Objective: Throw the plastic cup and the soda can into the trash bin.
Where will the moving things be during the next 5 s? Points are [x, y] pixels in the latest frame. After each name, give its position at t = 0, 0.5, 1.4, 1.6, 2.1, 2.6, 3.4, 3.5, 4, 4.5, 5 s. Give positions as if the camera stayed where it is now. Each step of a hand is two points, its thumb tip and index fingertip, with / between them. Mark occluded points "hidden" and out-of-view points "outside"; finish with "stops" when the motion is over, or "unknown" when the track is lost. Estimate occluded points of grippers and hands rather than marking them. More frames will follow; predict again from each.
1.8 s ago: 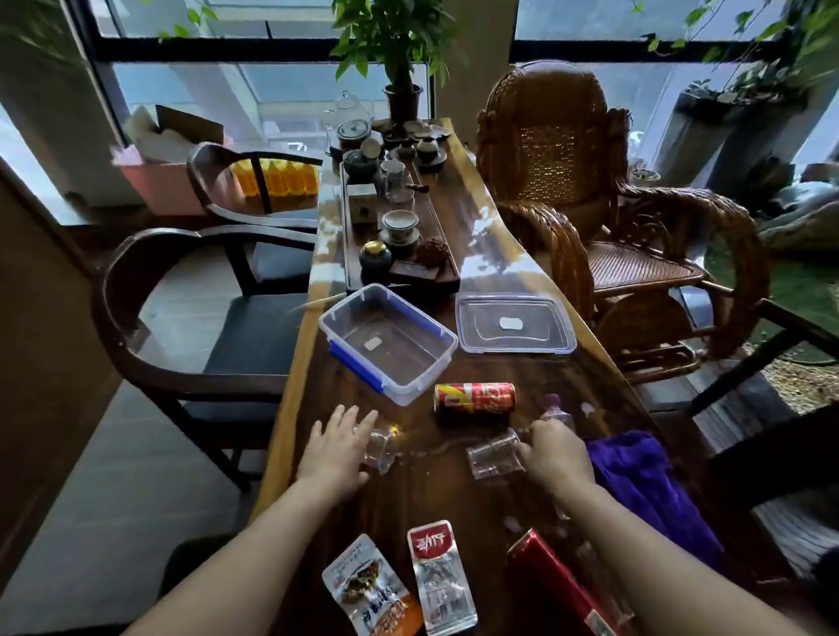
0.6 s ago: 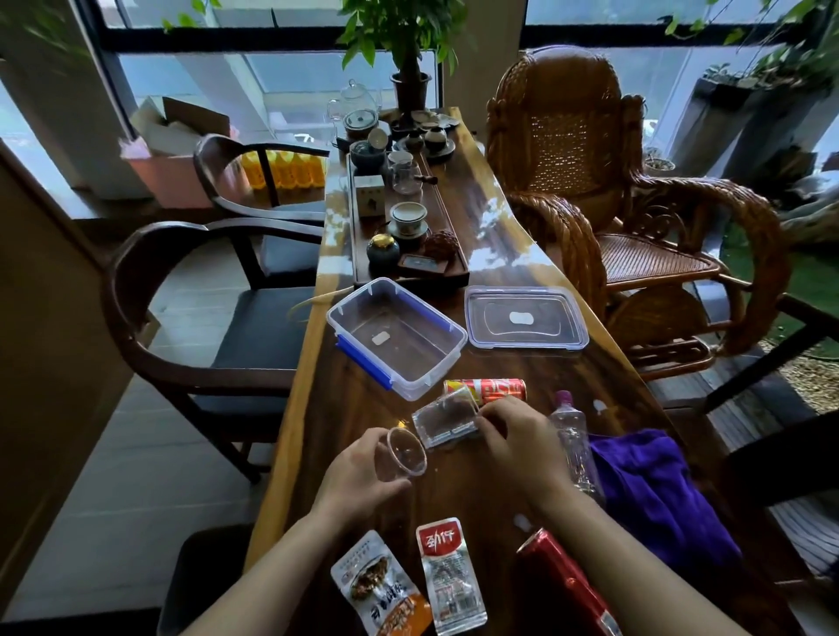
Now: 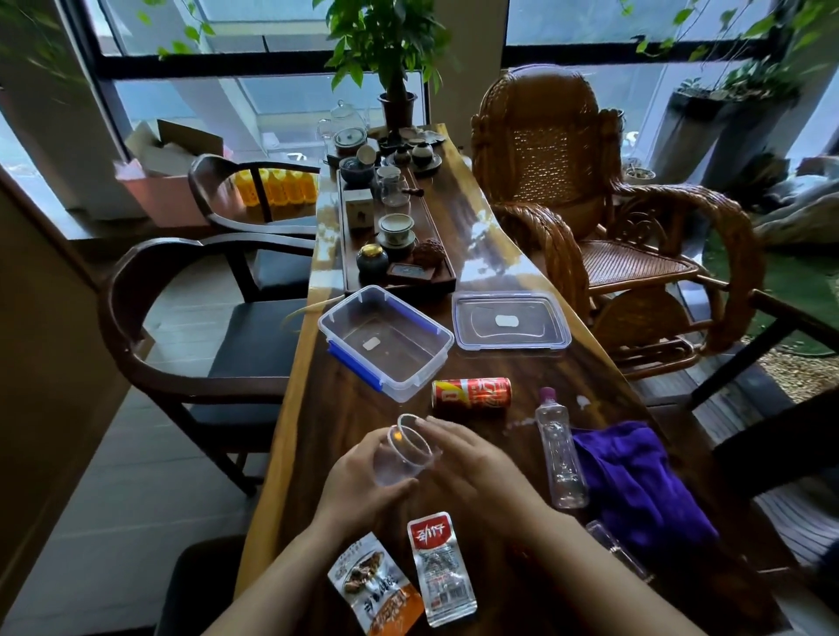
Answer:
clear plastic cup: [396, 459] [418, 465] [451, 487] [459, 493] [455, 499] [421, 506] [378, 520] [375, 522] [291, 527] [157, 554] [83, 613]
clear plastic cup: [619, 551] [619, 551] [635, 572] [630, 524] [492, 496] [436, 504] hidden hidden hidden hidden hidden
red soda can: [558, 570] [558, 570] [558, 570] [558, 570] [558, 570] [558, 570] [543, 544] [541, 541] [426, 489] [307, 486] [232, 502]
left hand: [420, 478]/[402, 430] [434, 498]/[423, 446] [465, 524]/[456, 468] [470, 531]/[466, 473] [468, 533]/[465, 471] [446, 530]/[433, 478] [401, 554]/[377, 495] [394, 556]/[371, 495] [313, 559]/[288, 512] [177, 584]/[149, 535] outside/[74, 596]
right hand: [428, 463]/[415, 418] [481, 477]/[478, 442] [656, 576]/[650, 596] [648, 534]/[644, 547] [506, 510]/[507, 507] [435, 543]/[435, 480] [531, 568]/[544, 517] [531, 568]/[543, 520] [413, 520]/[424, 463] [282, 522]/[295, 467] [208, 537]/[215, 475]

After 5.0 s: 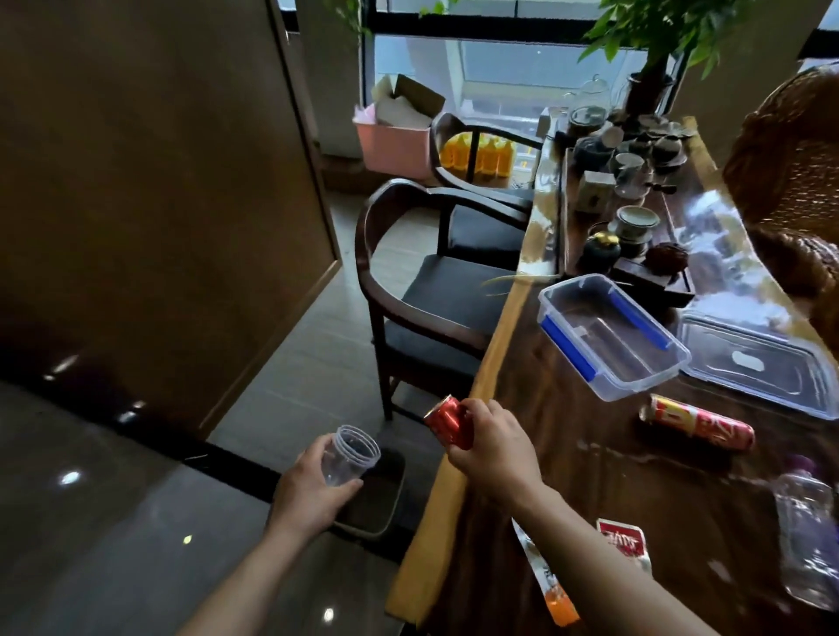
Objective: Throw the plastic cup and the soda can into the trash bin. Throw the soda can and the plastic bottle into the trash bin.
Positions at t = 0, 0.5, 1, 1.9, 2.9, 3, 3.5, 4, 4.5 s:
clear plastic cup: [349, 455] [304, 438] [293, 429] [344, 471] hidden hidden hidden hidden hidden
red soda can: [452, 424] [395, 417] [360, 431] [385, 480] [384, 504] stops
left hand: [362, 482]/[344, 439] [312, 459]/[299, 425] [288, 440]/[292, 419] [333, 477]/[342, 461] [343, 470]/[347, 452] [342, 463]/[346, 446] [343, 433]/[346, 406] [414, 419]/[416, 382] [537, 466]/[538, 424]
right hand: [446, 444]/[460, 396] [379, 434]/[393, 390] [341, 432]/[353, 410] [366, 469]/[378, 455] [370, 467]/[381, 456] [369, 462]/[378, 452] [360, 434]/[373, 415] [434, 424]/[454, 394] [568, 478]/[589, 451]

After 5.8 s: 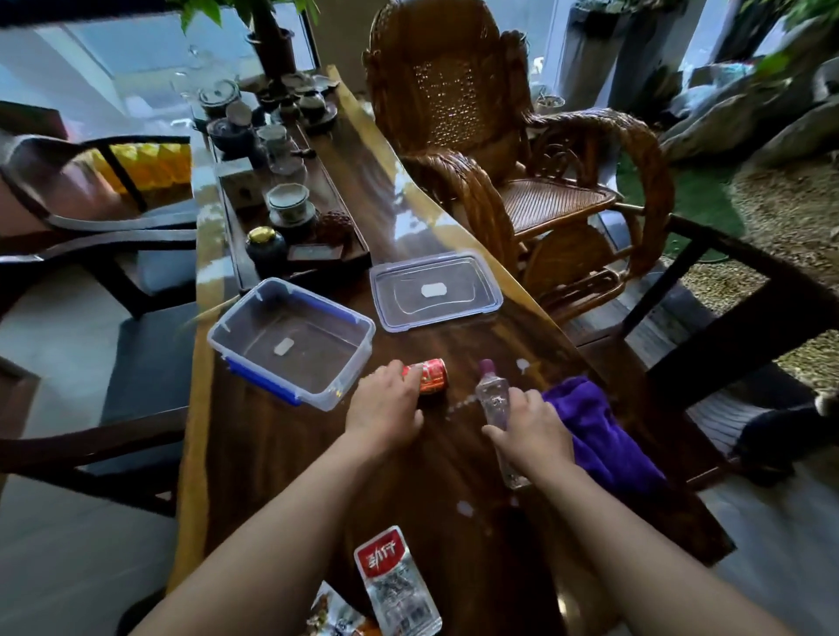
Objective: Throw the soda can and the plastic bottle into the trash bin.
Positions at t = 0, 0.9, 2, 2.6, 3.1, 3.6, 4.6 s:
red and yellow soda can: [419, 378] [418, 364] [80, 596] outside outside outside outside
clear plastic bottle with purple cap: [499, 420] [493, 396] [185, 537] outside outside outside outside
left hand: [419, 407]/[415, 371] [414, 387]/[405, 351] outside/[15, 605] outside outside outside outside
right hand: [481, 423]/[509, 396] [487, 406]/[506, 384] [184, 567]/[188, 500] outside/[26, 601] outside outside outside/[163, 618]

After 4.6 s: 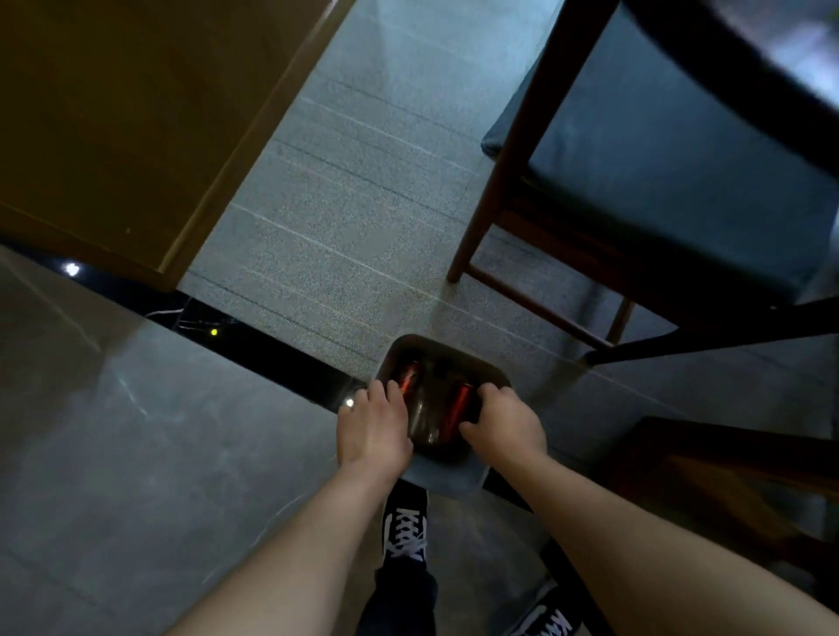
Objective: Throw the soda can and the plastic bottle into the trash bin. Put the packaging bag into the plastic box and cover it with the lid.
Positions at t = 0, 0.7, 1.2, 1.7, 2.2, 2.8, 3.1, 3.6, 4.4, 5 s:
left hand: [407, 433]/[392, 388] [500, 523]/[477, 379] unknown
right hand: [461, 421]/[473, 398] [573, 532]/[593, 447] unknown

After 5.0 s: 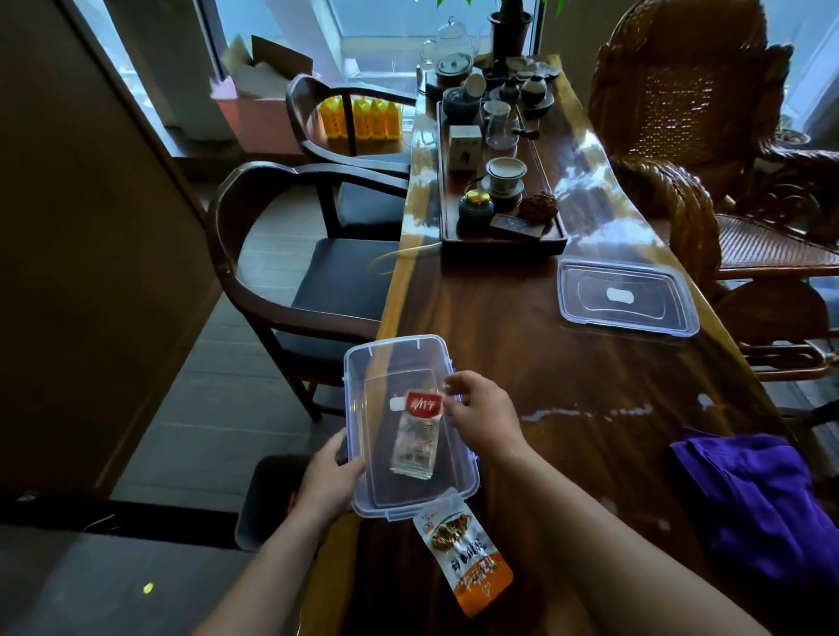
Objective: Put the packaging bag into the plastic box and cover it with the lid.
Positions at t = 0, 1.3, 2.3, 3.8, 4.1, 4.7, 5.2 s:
white and orange snack packet: [463, 552] [540, 507] [382, 484] [386, 448] stops
clear plastic box with blue clips: [409, 425] [414, 419] [400, 465] [405, 423] stops
clear plastic lid: [625, 296] [625, 296] [625, 296] [625, 296] [622, 304] [606, 262] [461, 256]
left hand: [364, 461]/[352, 422] [373, 449]/[359, 415] [355, 511]/[343, 470] [377, 474]/[327, 425] [377, 479]/[327, 427] [350, 433]/[338, 394] [367, 418]/[337, 376]
right hand: [443, 396]/[443, 382] [538, 479]/[545, 483] [409, 450]/[406, 431] [589, 327]/[583, 323] [593, 332]/[587, 328] [586, 309]/[577, 301] [484, 300]/[486, 299]

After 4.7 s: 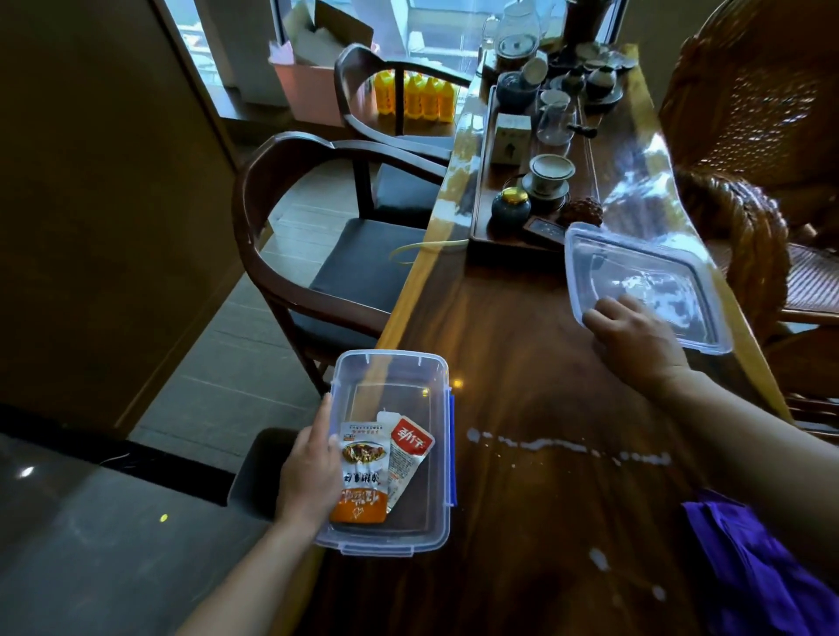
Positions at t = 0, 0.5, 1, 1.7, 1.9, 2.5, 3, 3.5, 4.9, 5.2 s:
clear plastic lid: [645, 288] [466, 263] [426, 323] [383, 413] [376, 421] [379, 423] stops
left hand: [334, 431]/[327, 389] [355, 417]/[330, 369] [351, 347]/[343, 333] [341, 403]/[349, 403] [339, 407]/[343, 418] [342, 414]/[339, 421] [395, 417]/[383, 368] [397, 420]/[386, 372] [429, 419]/[427, 370] [429, 419]/[426, 371]
right hand: [611, 339]/[602, 329] [487, 319]/[490, 318] [517, 245]/[515, 240] [437, 384]/[438, 369] [428, 391]/[433, 384] [431, 394]/[437, 398] [401, 414]/[420, 371] [402, 413]/[419, 369] [433, 449]/[446, 432] [424, 457]/[451, 418]

